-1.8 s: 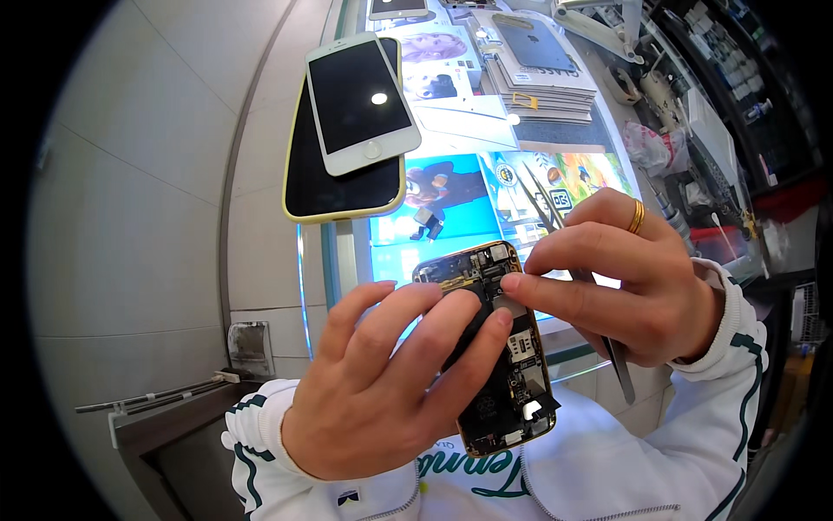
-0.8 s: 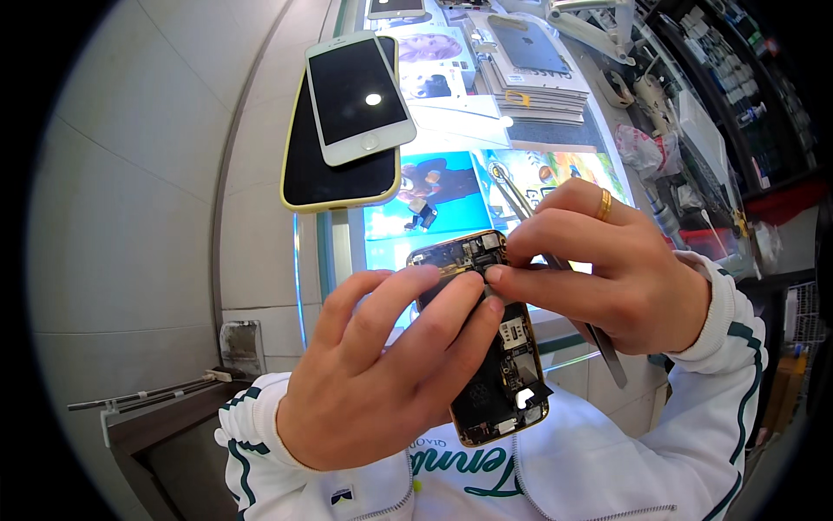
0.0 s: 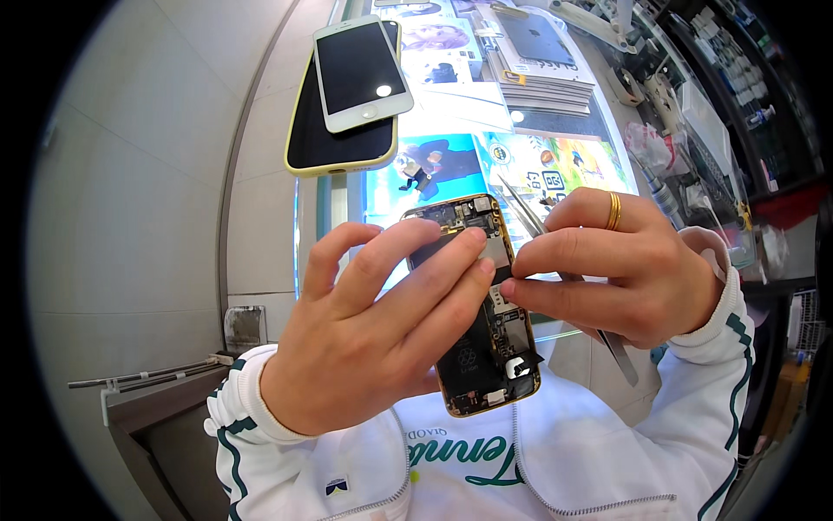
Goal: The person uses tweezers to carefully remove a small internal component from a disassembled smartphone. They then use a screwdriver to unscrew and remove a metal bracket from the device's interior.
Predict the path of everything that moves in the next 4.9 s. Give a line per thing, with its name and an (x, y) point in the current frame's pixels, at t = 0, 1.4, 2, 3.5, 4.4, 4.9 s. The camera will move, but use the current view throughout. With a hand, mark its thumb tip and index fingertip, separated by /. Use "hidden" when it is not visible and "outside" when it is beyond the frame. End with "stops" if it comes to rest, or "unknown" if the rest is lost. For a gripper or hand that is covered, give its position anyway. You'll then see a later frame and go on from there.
metal tweezers: (569, 276) (553, 297) (554, 297) (554, 297) stops
left hand: (446, 352)/(478, 269) (433, 345)/(468, 315) (445, 338)/(458, 330) (430, 351)/(464, 325) (423, 341)/(455, 324) (427, 342)/(455, 324)
right hand: (564, 309)/(519, 285) (549, 308)/(518, 284) (541, 307)/(514, 283) (544, 309)/(517, 285) stops

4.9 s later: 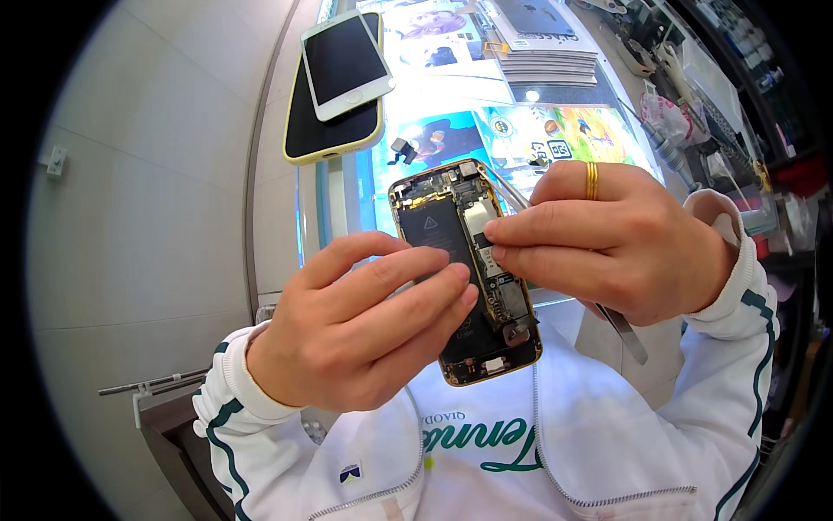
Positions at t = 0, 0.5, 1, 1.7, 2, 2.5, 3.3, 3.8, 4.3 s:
metal tweezers: (564, 260) (568, 254) (569, 253) (571, 254) (572, 252) (564, 258) (569, 226) (570, 218) (560, 218)
left hand: (430, 315)/(456, 295) (431, 323)/(450, 296) (430, 322)/(446, 302) (455, 360)/(462, 336) (472, 341)/(448, 269) (447, 291)/(442, 267) (450, 278)/(472, 244) (458, 290)/(480, 262) (467, 307)/(493, 277)
right hand: (555, 275)/(514, 249) (563, 267)/(513, 247) (567, 277)/(518, 252) (561, 277)/(527, 251) (559, 279)/(532, 250) (555, 279)/(531, 258) (559, 264)/(520, 226) (556, 256)/(507, 218) (552, 263)/(513, 242)

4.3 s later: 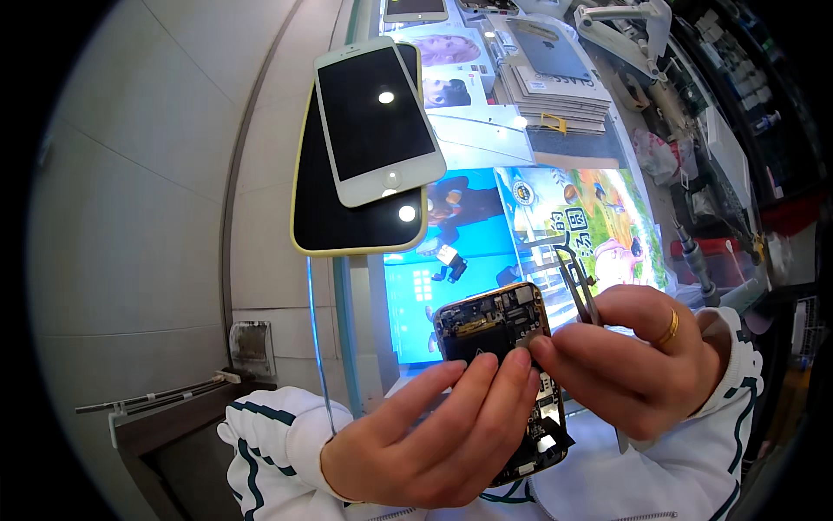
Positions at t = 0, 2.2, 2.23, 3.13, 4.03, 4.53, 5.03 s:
metal tweezers: (592, 326) (602, 333) (603, 333) (672, 306) (676, 319) (661, 305) (691, 289)
left hand: (494, 408)/(521, 380) (496, 404)/(518, 387) (495, 404)/(517, 386) (513, 390)/(527, 373) (495, 413)/(517, 389) (496, 414)/(519, 386) (496, 407)/(520, 384)
right hand: (575, 362)/(548, 353) (582, 351)/(552, 345) (582, 351)/(553, 346) (644, 348)/(636, 317) (609, 340)/(611, 323) (600, 327)/(599, 314) (649, 311)/(658, 304)

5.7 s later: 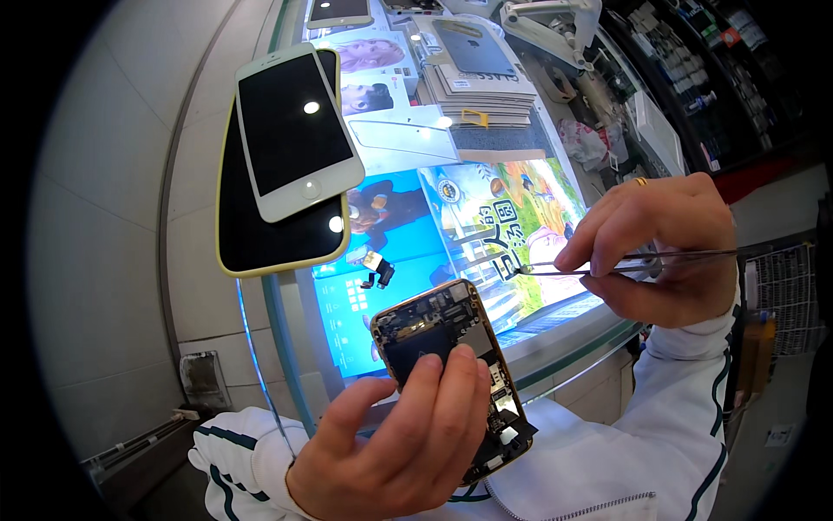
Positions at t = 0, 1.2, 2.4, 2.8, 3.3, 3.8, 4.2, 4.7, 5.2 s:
metal tweezers: (630, 263) (632, 212) (574, 433) (577, 430) (569, 378) (566, 343) (551, 357) (586, 336) (519, 276)
small metal bracket: (522, 270) (520, 267) (467, 387) (468, 381) (470, 386) (472, 390) (462, 379) (486, 315) (429, 280)
left hand: (457, 398)/(478, 368) (437, 398)/(465, 376) (457, 411)/(446, 403) (443, 400)/(436, 405) (433, 399)/(439, 397) (450, 411)/(443, 395) (446, 399)/(438, 402) (455, 408)/(441, 395) (471, 424)/(462, 375)
right hand: (598, 289)/(605, 280) (594, 248)/(597, 226) (570, 435)/(580, 436) (569, 428)/(576, 436) (508, 416)/(492, 388) (522, 381)/(512, 389) (502, 383)/(496, 381) (506, 332)/(511, 326) (463, 276)/(448, 271)

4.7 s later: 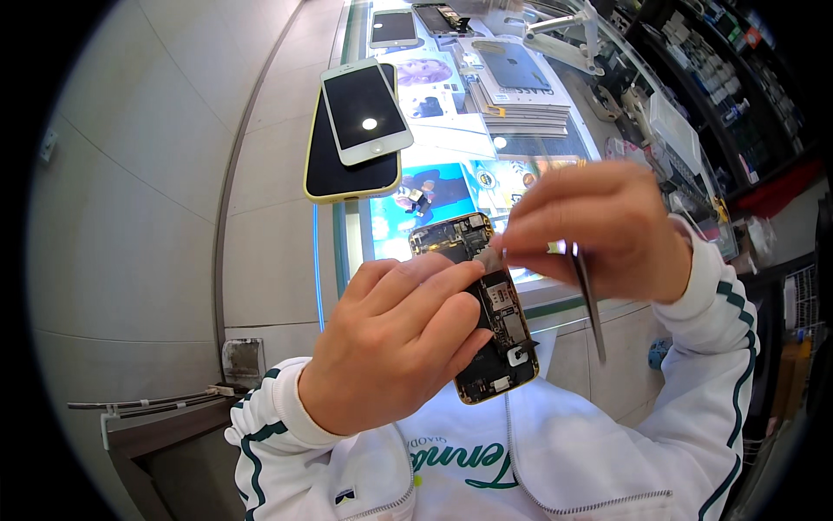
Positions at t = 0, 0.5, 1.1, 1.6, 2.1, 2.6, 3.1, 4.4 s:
metal tweezers: (578, 260) (526, 220) (563, 183) (583, 222) stops
small metal bracket: (502, 253) (460, 229) (459, 239) (460, 230) (466, 234) stops
left hand: (472, 332)/(460, 312) (485, 353)/(480, 299) (486, 362)/(478, 302) (512, 392)/(476, 317) (510, 408)/(469, 329) (512, 405)/(469, 332) stops
right hand: (514, 259)/(512, 241) (485, 222)/(471, 211) (497, 197)/(471, 169) (543, 247)/(542, 226) (545, 249)/(544, 224) (548, 248)/(545, 220) (542, 246)/(537, 218) (536, 234)/(529, 220)

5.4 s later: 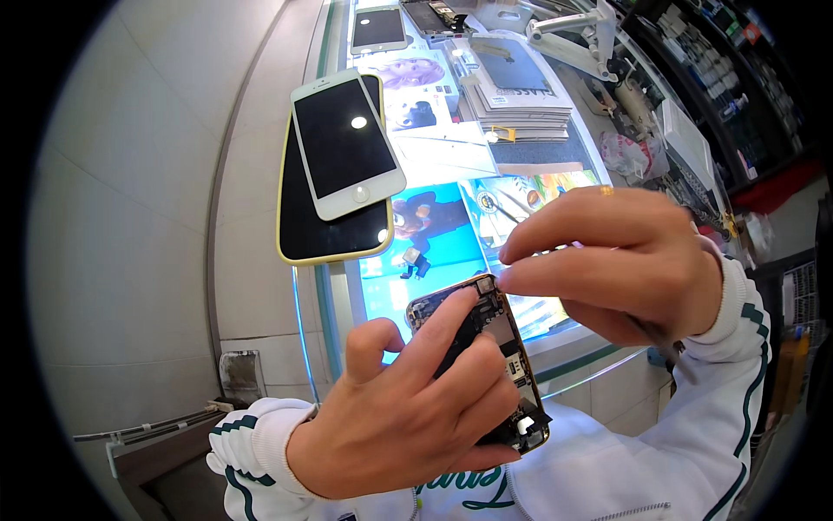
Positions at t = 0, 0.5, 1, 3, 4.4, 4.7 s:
metal tweezers: (599, 289) (556, 285) (555, 286) (552, 297) stops
left hand: (509, 456)/(473, 393) (511, 455)/(474, 408) (522, 452)/(482, 400) (407, 332)/(443, 305) (407, 325)/(458, 304) (415, 327)/(459, 299)
right hand: (556, 295)/(526, 281) (533, 304)/(504, 285) stops

